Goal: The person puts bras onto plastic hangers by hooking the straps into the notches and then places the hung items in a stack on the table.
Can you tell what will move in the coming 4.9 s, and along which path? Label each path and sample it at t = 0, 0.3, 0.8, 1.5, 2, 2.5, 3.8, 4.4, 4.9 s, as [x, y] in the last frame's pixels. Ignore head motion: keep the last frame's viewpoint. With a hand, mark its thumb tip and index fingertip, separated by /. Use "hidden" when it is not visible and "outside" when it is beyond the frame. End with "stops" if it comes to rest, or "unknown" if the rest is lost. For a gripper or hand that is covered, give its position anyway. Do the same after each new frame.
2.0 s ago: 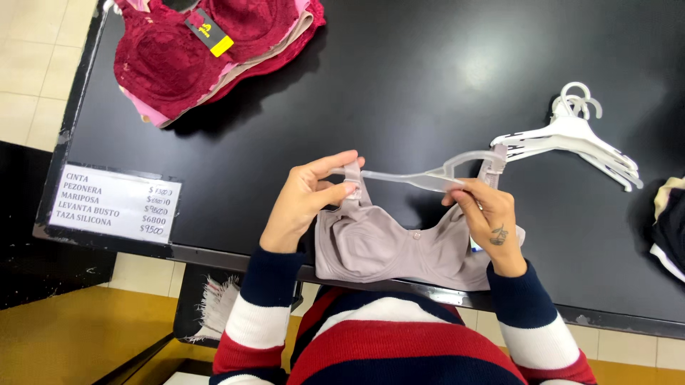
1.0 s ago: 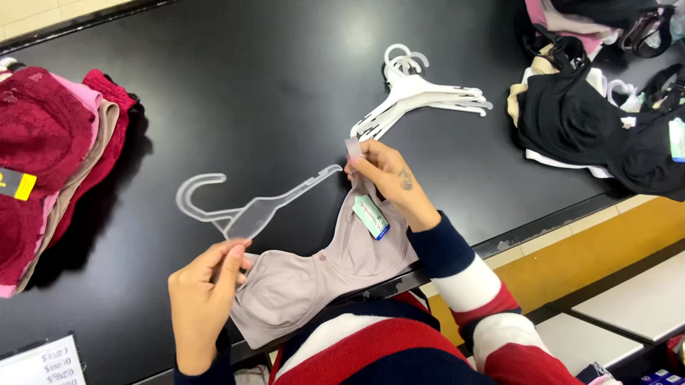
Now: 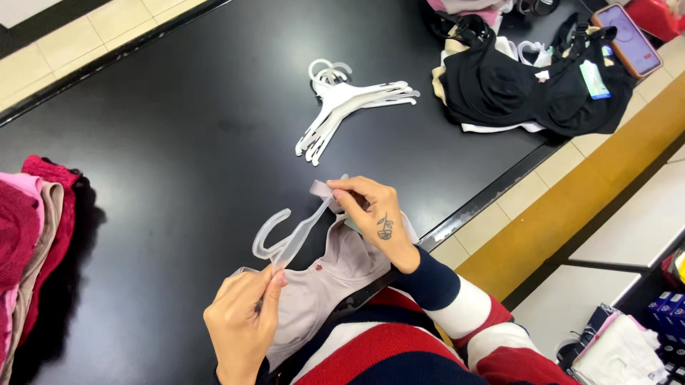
mauve bra: [321, 275] [326, 272] [323, 277] [311, 279] [287, 345] [290, 366] outside outside outside
clear plastic hanger: [294, 242] [291, 243] [299, 249] [243, 278] outside outside outside outside outside
left hand: [277, 274]/[282, 269] [281, 270]/[277, 283] [284, 283]/[289, 279] [236, 319]/[245, 311] outside outside [137, 354]/[127, 330] [174, 354]/[98, 340] outside
right hand: [336, 192]/[326, 187] [347, 187]/[352, 166] [350, 180]/[356, 156] [294, 194]/[292, 198] [249, 242]/[213, 243] [197, 242]/[211, 271] outside outside outside

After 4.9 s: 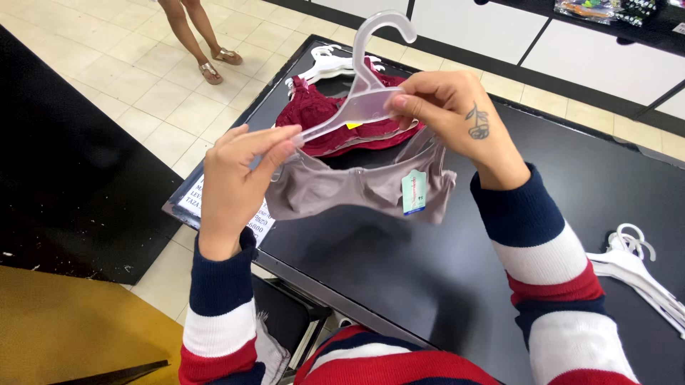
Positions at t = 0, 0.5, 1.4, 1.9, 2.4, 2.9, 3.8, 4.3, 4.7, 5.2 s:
mauve bra: [359, 186] [355, 165] [345, 150] [309, 129] stops
clear plastic hanger: [369, 106] [378, 58] [331, 67] [348, 42] hidden hidden hidden hidden hidden hidden
white plastic hanger: [623, 260] [623, 260] [623, 260] [623, 260] [606, 268] [626, 255] outside outside outside outside
left hand: [296, 143]/[303, 129] [296, 176]/[274, 106] [280, 130]/[262, 124] [382, 159]/[375, 142] [520, 250]/[526, 230] [603, 288]/[610, 273] outside outside outside outside
right hand: [390, 96]/[386, 109] [402, 59]/[399, 76] [342, 49]/[346, 49] [557, 148]/[557, 143] [624, 303]/[642, 288] [668, 294]/[665, 289] outside outside outside outside

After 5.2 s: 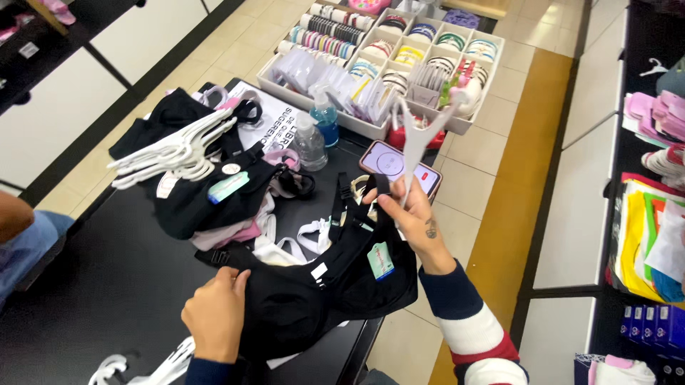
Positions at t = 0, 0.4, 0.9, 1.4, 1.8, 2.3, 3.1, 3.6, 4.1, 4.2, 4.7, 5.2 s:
white plastic hanger: [415, 142] [486, 160] [448, 200] outside outside outside outside outside outside outside outside outside
black bra: [323, 289] [323, 294] outside outside outside outside outside outside outside outside outside outside
left hand: [246, 276]/[235, 281] [225, 296]/[206, 284] outside outside outside outside outside outside outside outside outside outside
right hand: [380, 197]/[400, 196] [418, 212]/[438, 213] [369, 276]/[397, 258] outside outside outside outside outside outside outside outside outside

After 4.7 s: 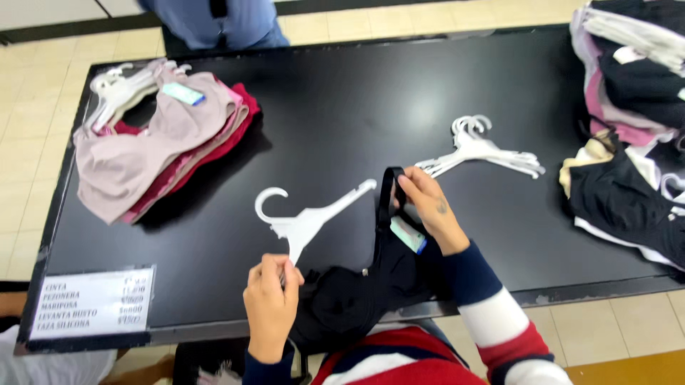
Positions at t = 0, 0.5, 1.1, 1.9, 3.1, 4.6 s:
white plastic hanger: [305, 225] [351, 227] [396, 244] [547, 212] outside outside
black bra: [364, 289] [378, 281] [407, 281] [542, 281] [657, 214] [640, 209]
left hand: [288, 267]/[288, 269] [326, 261]/[323, 264] [371, 265]/[367, 264] [486, 233]/[489, 240] [611, 131]/[619, 116] [637, 127]/[645, 115]
right hand: [400, 179]/[400, 188] [411, 198]/[399, 184] [460, 208]/[450, 197] [652, 230]/[630, 207] outside outside

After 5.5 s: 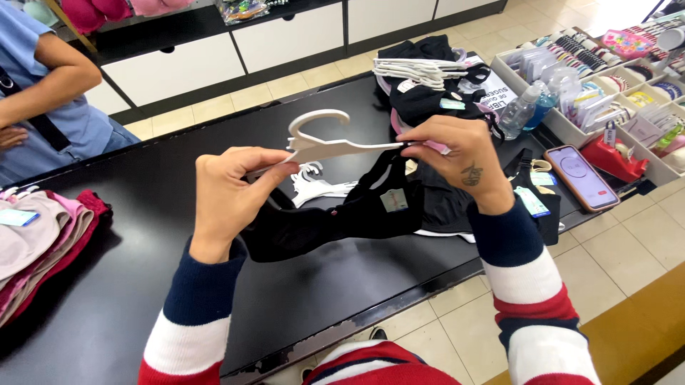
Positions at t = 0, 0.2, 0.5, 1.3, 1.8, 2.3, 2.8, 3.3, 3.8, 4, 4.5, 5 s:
white plastic hanger: [326, 148] [349, 153] [346, 151] [304, 304] [312, 305] stops
black bra: [334, 221] [337, 224] [345, 230] [213, 286] [228, 285] [220, 299] [231, 291] [228, 290] [229, 289] [228, 293] [229, 290] [218, 281]
left hand: [292, 164]/[292, 160] [309, 168]/[310, 165] [322, 210]/[297, 134] [209, 379]/[208, 378] [199, 299]/[190, 298] [204, 302]/[190, 306] [211, 303]/[211, 296] [219, 302]/[219, 297] [215, 305]/[215, 313] [207, 322]/[190, 340] [195, 352]/[180, 360] [261, 365]/[237, 328]
right hand: [397, 149]/[398, 140] [384, 165]/[390, 121] [358, 154]/[362, 158] [308, 290]/[288, 297] [262, 275]/[246, 275] [205, 279]/[215, 278] [232, 286]/[225, 291] [223, 290]/[219, 293] [237, 289]/[234, 292] [243, 263]/[224, 252] [256, 232]/[234, 210] [367, 330]/[309, 326]

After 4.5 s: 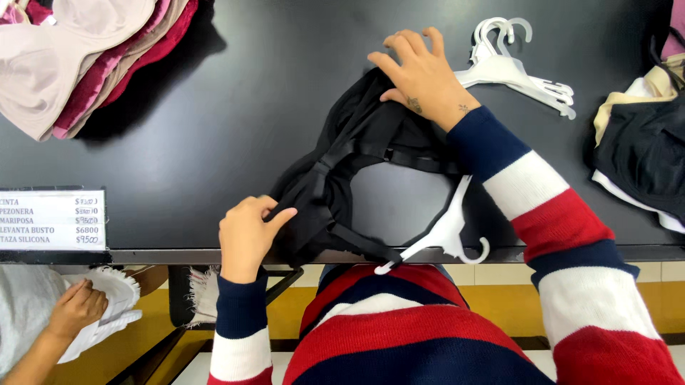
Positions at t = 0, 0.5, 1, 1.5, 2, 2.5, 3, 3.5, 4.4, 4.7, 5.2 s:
white plastic hanger: [447, 230] [447, 230] [458, 229] [291, 131] outside outside outside outside [5, 89] [5, 89] hidden
black bra: [337, 160] [340, 155] [355, 163] [331, 174] [215, 171] [65, 83] [90, 51] [152, 65] [128, 124] stops
left hand: [292, 211]/[274, 211] [369, 263]/[356, 220] [380, 287]/[335, 195] [281, 180]/[268, 174] outside outside outside [37, 98]/[39, 94] [10, 231]/outside [216, 176]/[180, 164] [439, 169]/[435, 150]
right hand: [385, 98]/[374, 57] [480, 267]/[426, 242] [476, 238]/[458, 232] [238, 112]/[229, 124] [30, 56]/[116, 68] outside outside [95, 6]/outside [27, 19]/outside outside [498, 113]/[510, 98]

